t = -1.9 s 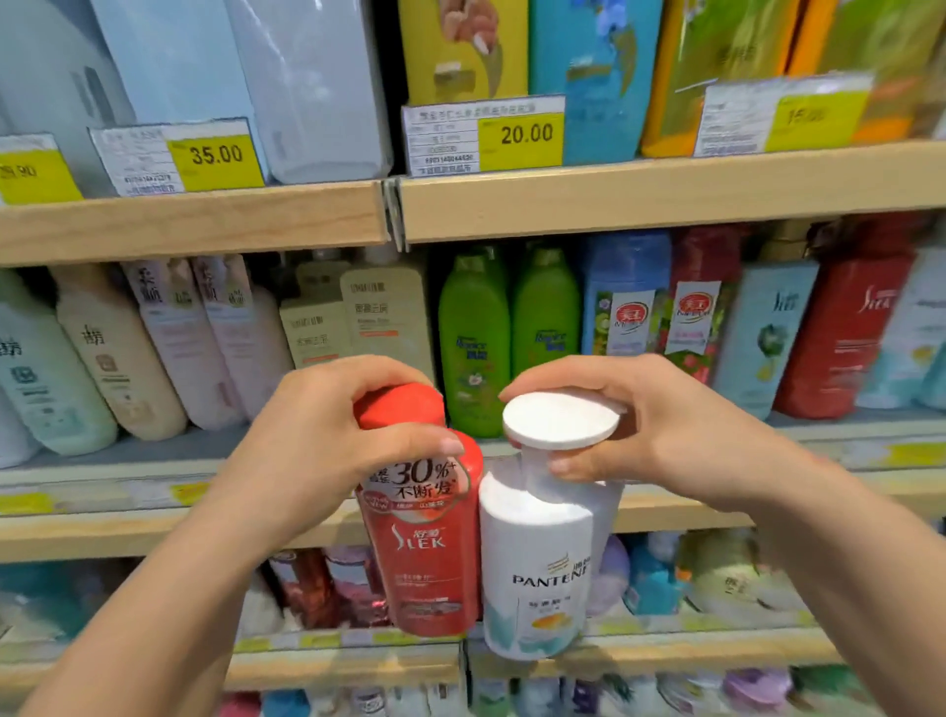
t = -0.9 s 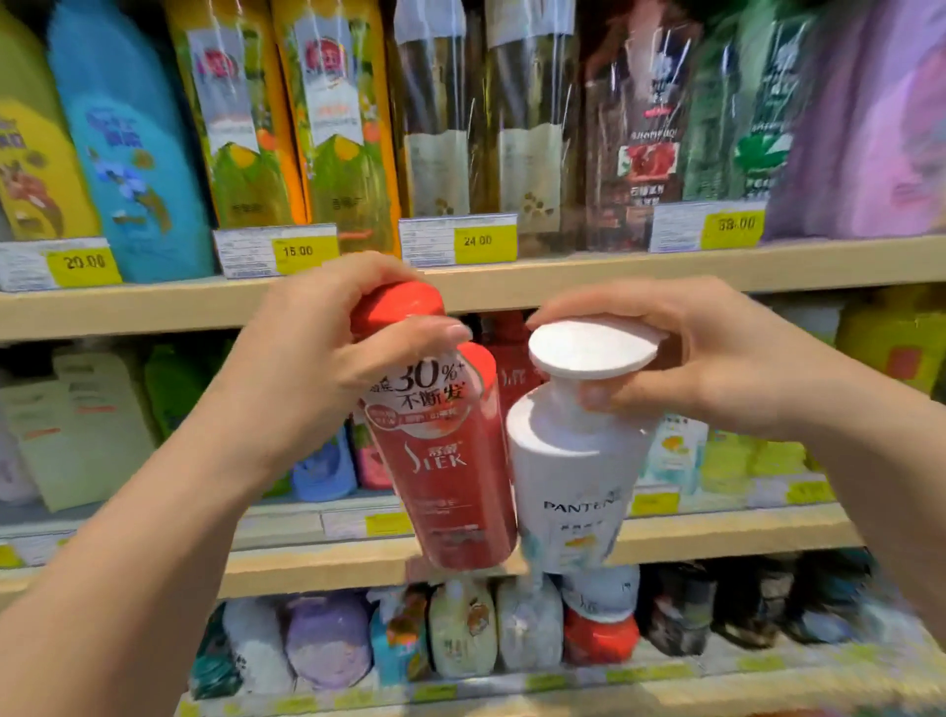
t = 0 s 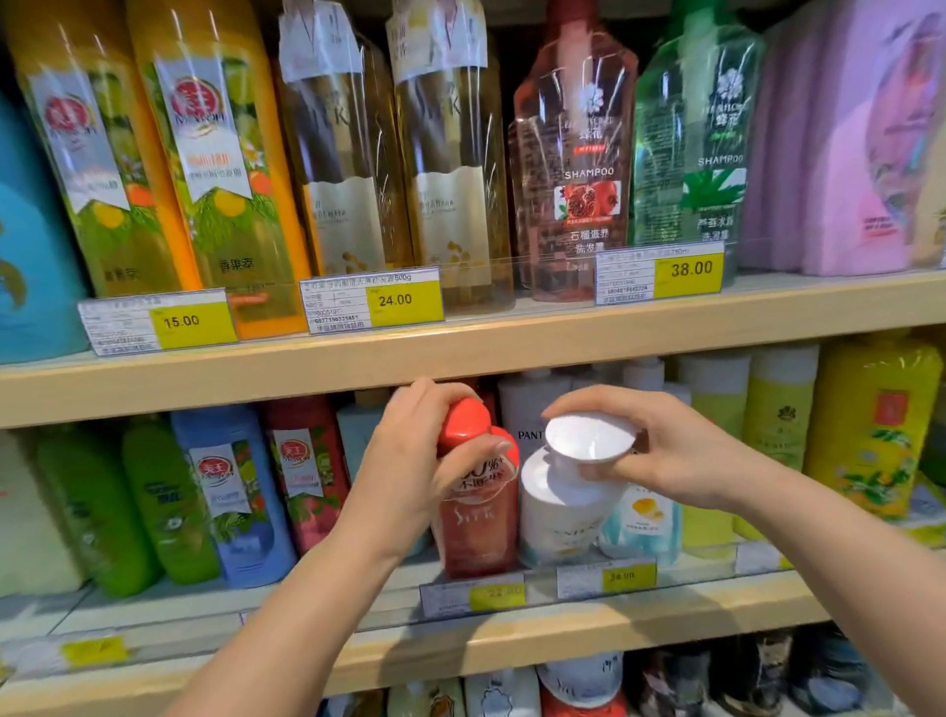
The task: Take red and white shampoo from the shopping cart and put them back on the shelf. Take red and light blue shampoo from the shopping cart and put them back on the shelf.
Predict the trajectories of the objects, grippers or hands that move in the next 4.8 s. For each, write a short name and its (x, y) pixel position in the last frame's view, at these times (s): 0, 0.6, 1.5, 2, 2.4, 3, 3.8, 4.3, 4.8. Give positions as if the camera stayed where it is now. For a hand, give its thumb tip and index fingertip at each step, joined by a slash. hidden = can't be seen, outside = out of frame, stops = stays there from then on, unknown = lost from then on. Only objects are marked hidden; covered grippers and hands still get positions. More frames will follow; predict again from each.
red Slek pump shampoo bottle: (476, 495) (465, 481) (470, 481) (473, 475) (475, 473) (463, 487) hidden hidden hidden
white Pantene pump shampoo bottle: (571, 495) (552, 470) (551, 474) (556, 472) (559, 469) (535, 507) hidden hidden hidden
left hand: (523, 444)/(482, 403) (462, 380)/(455, 396) (475, 484)/(451, 441) (478, 488)/(457, 446) (478, 497)/(442, 447) outside unknown
right hand: (569, 467)/(544, 418) (539, 420)/(549, 416) (528, 439)/(552, 365) (539, 437)/(579, 449) (564, 489)/(577, 416) outside unknown

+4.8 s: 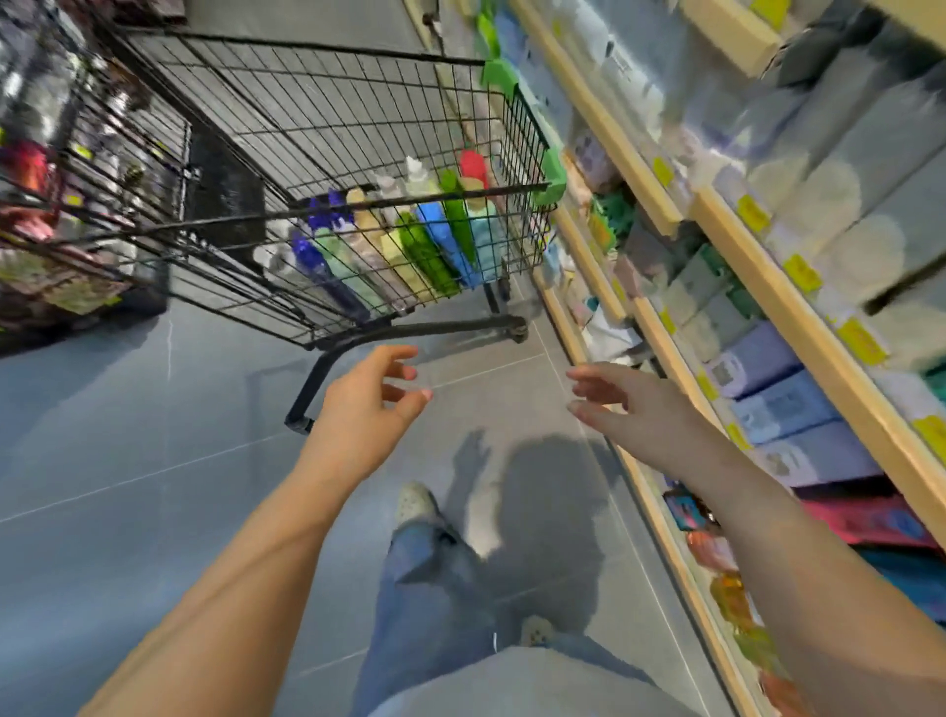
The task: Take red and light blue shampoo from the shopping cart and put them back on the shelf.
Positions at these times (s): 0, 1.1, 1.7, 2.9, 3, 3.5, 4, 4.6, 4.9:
pinkish-red flip-cap shampoo bottle: (473, 170) (473, 170) (477, 175) (493, 26) outside (636, 54) (848, 263) hidden hidden
light blue shampoo bottle with gold pump: (483, 229) (483, 229) (475, 234) (543, 99) (561, 73) (727, 186) (904, 424) outside hidden
left hand: (429, 378)/(423, 341) (432, 115)/(440, 106) (463, 172)/(490, 160) (497, 39)/(506, 3) (505, 5)/outside (658, 52)/outside (864, 277)/outside unknown
right hand: (564, 397)/(555, 363) (474, 130)/(476, 133) (455, 193)/(476, 197) (533, 24)/(561, 10) outside (764, 60)/(811, 5) outside unknown

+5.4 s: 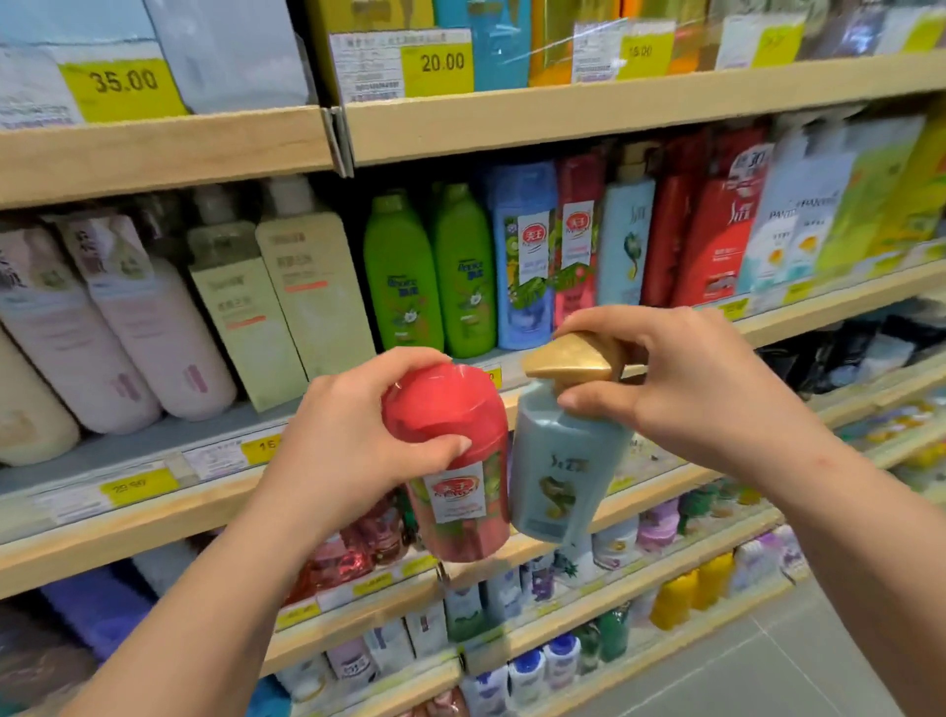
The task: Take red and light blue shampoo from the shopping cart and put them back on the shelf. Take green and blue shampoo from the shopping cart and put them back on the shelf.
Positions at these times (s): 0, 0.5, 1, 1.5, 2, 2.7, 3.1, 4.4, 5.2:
pinkish-red flip-cap shampoo bottle: (451, 458) (778, 201) (801, 147) (728, 176) (636, 227) (621, 242) stops
light blue shampoo bottle with gold pump: (568, 448) (749, 253) (772, 195) (704, 228) (662, 244) (657, 255) (663, 248) stops
left hand: (481, 451)/(471, 369) (718, 253)/(704, 171) (744, 205)/(729, 122) (698, 205)/(673, 146) (616, 191)/(582, 167) (611, 285)/(594, 254) (611, 287)/(594, 254) (599, 320)/(573, 282) outside
right hand: (542, 397)/(530, 334) (740, 232)/(725, 178) (794, 175)/(772, 134) (700, 201)/(683, 151) (646, 209)/(652, 159) (681, 291)/(646, 203) (672, 239)/(642, 169) (673, 348)/(664, 287) (757, 716)/(697, 646)

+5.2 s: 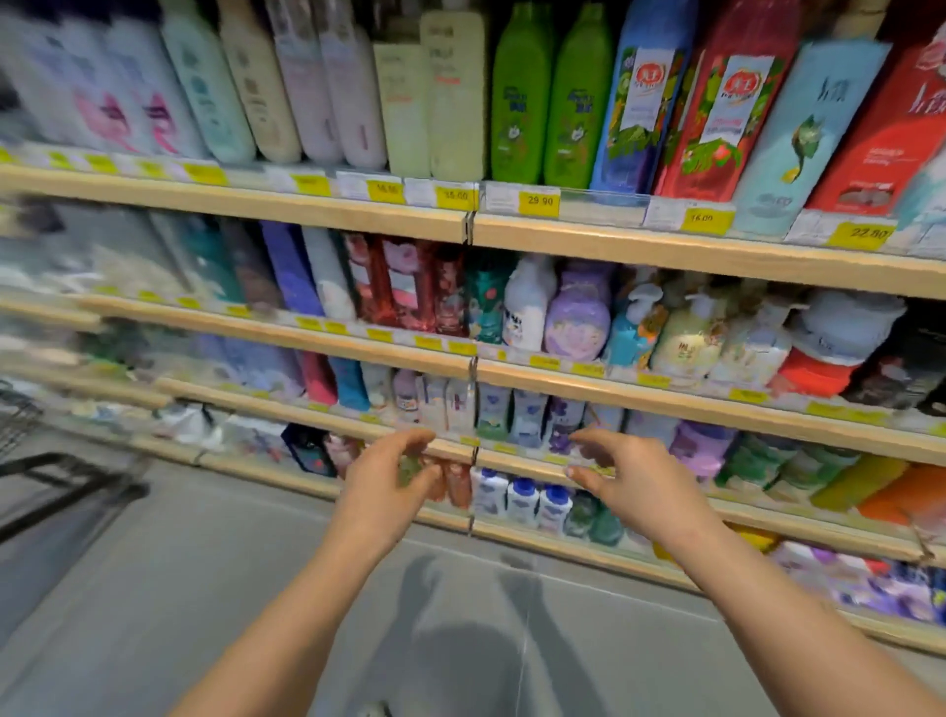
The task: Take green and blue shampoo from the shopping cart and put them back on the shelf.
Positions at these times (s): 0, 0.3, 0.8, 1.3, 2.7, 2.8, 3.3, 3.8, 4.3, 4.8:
left hand: (434, 455)/(432, 422) (224, 554)/(227, 516) outside outside outside outside outside outside outside outside
right hand: (562, 459)/(562, 420) (382, 535)/(380, 509) outside outside outside outside outside outside outside outside

